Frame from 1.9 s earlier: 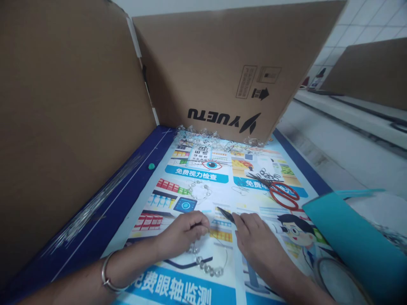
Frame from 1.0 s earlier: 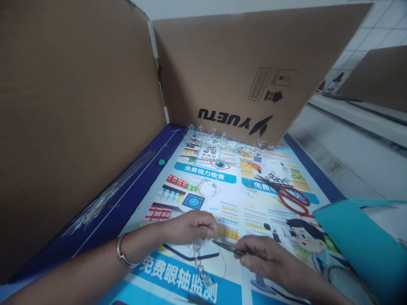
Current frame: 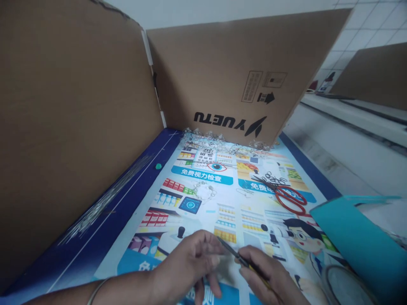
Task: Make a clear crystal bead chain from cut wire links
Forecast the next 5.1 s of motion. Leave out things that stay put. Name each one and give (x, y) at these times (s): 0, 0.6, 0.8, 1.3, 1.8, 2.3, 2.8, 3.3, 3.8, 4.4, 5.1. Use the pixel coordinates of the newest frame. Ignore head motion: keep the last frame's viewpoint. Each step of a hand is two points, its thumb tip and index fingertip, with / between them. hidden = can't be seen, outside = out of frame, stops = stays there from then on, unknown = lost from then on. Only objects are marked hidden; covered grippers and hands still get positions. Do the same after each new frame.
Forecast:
yellow-handled needle-nose pliers: (247, 264) (249, 275) (248, 277) (247, 277) (247, 274) (247, 284) (252, 299) (256, 301) (262, 288) (268, 282) (257, 245)
clear crystal bead chain: (209, 290) (211, 296) (190, 235) (191, 235) (193, 234) (196, 233) (201, 238) (205, 236) (201, 242) (196, 252) (204, 243)
left hand: (225, 254)/(222, 252) (225, 257)/(218, 275) (220, 264)/(213, 279) (214, 268)/(217, 277) (215, 266)/(218, 275) (213, 267)/(209, 289) (213, 271)/(212, 289) (215, 274)/(215, 287) (204, 216)/(210, 209) (200, 215)/(204, 221) (200, 210)/(203, 216)
right hand: (241, 268)/(238, 265) (239, 276)/(232, 267) (238, 281)/(233, 273) (238, 279)/(233, 277) (239, 279)/(232, 270) (239, 273)/(245, 303) (249, 270)/outside (252, 270)/(240, 302) (256, 259)/(243, 292) (262, 272)/(257, 293) (257, 251)/(252, 235)

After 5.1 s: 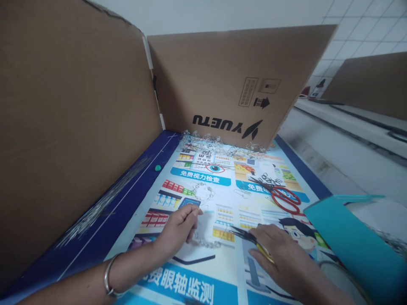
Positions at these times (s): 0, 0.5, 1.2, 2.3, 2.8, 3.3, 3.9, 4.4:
yellow-handled needle-nose pliers: (254, 241) (246, 236) stops
clear crystal bead chain: (203, 242) (219, 256) (210, 260) (209, 265) (208, 260) (209, 261) (208, 264) (208, 266)
left hand: (199, 210)/(202, 216) (208, 223)/(208, 232) (209, 230)/(209, 242) (208, 234)/(209, 245) (206, 234)/(210, 242) (206, 233)/(208, 244) (209, 231)/(208, 242) (209, 233)/(210, 245)
right hand: (254, 249)/(250, 234) (229, 235)/(230, 245) (221, 239)/(218, 243) (222, 243)/(222, 251) (222, 244)/(217, 242) (220, 239)/(215, 237) (220, 241)/(214, 237) (219, 241)/(211, 236)

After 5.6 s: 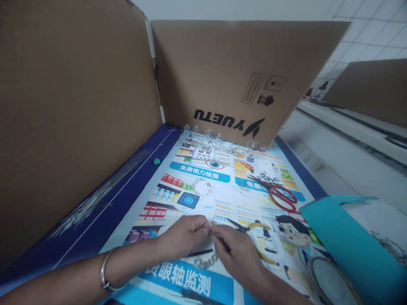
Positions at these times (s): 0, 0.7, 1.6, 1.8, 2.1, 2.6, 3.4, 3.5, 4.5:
clear crystal bead chain: (206, 263) (206, 261) (205, 262) (205, 262) (205, 264) (205, 267) (207, 272) (207, 272) (210, 269)
right hand: (217, 237)/(212, 235) (222, 239)/(211, 233) (219, 239)/(211, 232) (219, 238)/(211, 234) (217, 238)/(209, 235) (216, 240)/(213, 244) (214, 245)/(213, 250) (214, 245)/(212, 250) (215, 243)/(217, 251)

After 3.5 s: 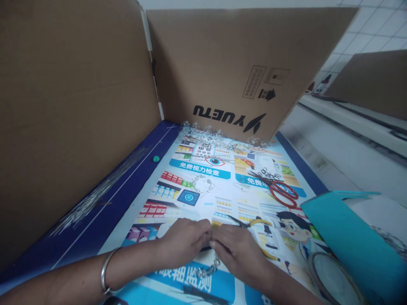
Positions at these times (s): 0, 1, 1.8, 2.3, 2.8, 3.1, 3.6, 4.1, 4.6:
yellow-handled needle-nose pliers: (251, 230) (251, 230) (251, 230) (251, 230) (251, 230) (250, 229) (249, 234) (237, 234) (236, 233)
clear crystal bead chain: (209, 269) (211, 266) (212, 258) (210, 257) (210, 254) (209, 247) stops
left hand: (207, 235)/(205, 241) (210, 234)/(206, 242) (213, 230)/(211, 237) (211, 233)/(213, 242) (211, 227)/(210, 236) (209, 221)/(208, 229) (209, 224)/(205, 233) (204, 224)/(203, 233) (201, 225)/(202, 232)
right hand: (215, 242)/(213, 248) (216, 240)/(218, 248) (218, 233)/(223, 243) (216, 236)/(222, 242) (224, 239)/(222, 232) (250, 237)/(243, 221) (247, 242)/(246, 230) (237, 240)/(233, 228) (245, 240)/(234, 227)

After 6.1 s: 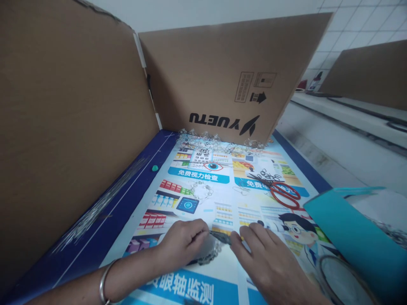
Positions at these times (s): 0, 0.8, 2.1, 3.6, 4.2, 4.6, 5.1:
yellow-handled needle-nose pliers: (233, 241) (227, 239) (236, 240) (225, 239) (230, 237) stops
clear crystal bead chain: (212, 253) (204, 251) (206, 246) (195, 246) stops
left hand: (203, 232)/(203, 241) (198, 239)/(202, 241) (206, 236)/(208, 237) (200, 215)/(197, 225) (200, 218)/(199, 229) (199, 216)/(197, 226) (199, 214)/(197, 225)
right hand: (247, 246)/(233, 236) (241, 247)/(230, 237) (237, 242)/(239, 241) (224, 239)/(230, 248) (226, 241)/(229, 245) (226, 244)/(227, 241) (226, 244)/(226, 240)

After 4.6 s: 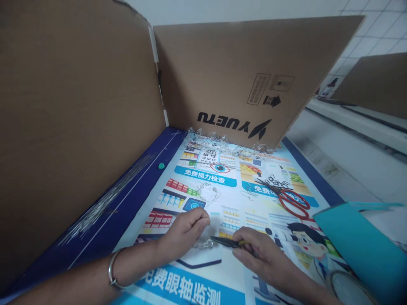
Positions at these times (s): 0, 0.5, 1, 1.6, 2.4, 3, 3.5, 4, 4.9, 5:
yellow-handled needle-nose pliers: (240, 246) (241, 246) (241, 246) (238, 241) (232, 234) (232, 233) (232, 234) (240, 235) (240, 239) (239, 241)
clear crystal bead chain: (204, 245) (204, 247) (204, 247) (204, 236) (204, 240) (205, 242) (206, 243) (206, 239) (207, 247) (206, 249)
left hand: (209, 220)/(207, 230) (209, 218)/(206, 229) (210, 219)/(206, 230) (203, 213)/(201, 222) (205, 217)/(203, 224) (206, 221)/(204, 229) (206, 220)/(205, 229) (203, 214)/(201, 222) (207, 218)/(205, 227) (207, 219)/(205, 228)
right hand: (235, 250)/(235, 248) (235, 251)/(234, 246) (235, 251)/(236, 251) (235, 244)/(234, 238) (231, 235)/(232, 234) (238, 239)/(234, 237) (240, 240)/(235, 239) (241, 237)/(239, 234) (238, 240)/(240, 250) (238, 242)/(240, 251)

